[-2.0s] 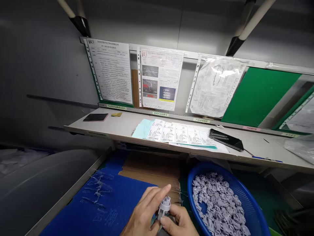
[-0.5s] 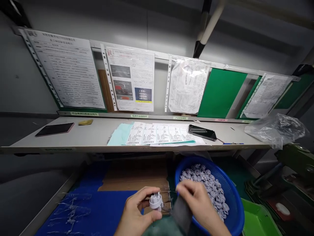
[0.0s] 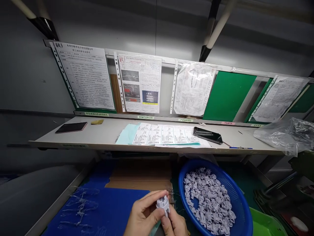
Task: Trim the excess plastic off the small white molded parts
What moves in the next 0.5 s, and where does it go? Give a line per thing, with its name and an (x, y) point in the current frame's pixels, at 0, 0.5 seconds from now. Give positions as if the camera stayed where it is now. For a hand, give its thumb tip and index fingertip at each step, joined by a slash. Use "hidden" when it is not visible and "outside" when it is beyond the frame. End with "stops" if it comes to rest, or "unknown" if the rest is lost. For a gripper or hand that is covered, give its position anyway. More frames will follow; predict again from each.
small white molded part: (163, 205) (168, 213)
gray sanding pad with red edge: (182, 227) outside
left hand: (164, 210)/(167, 193) (164, 215)/(166, 203)

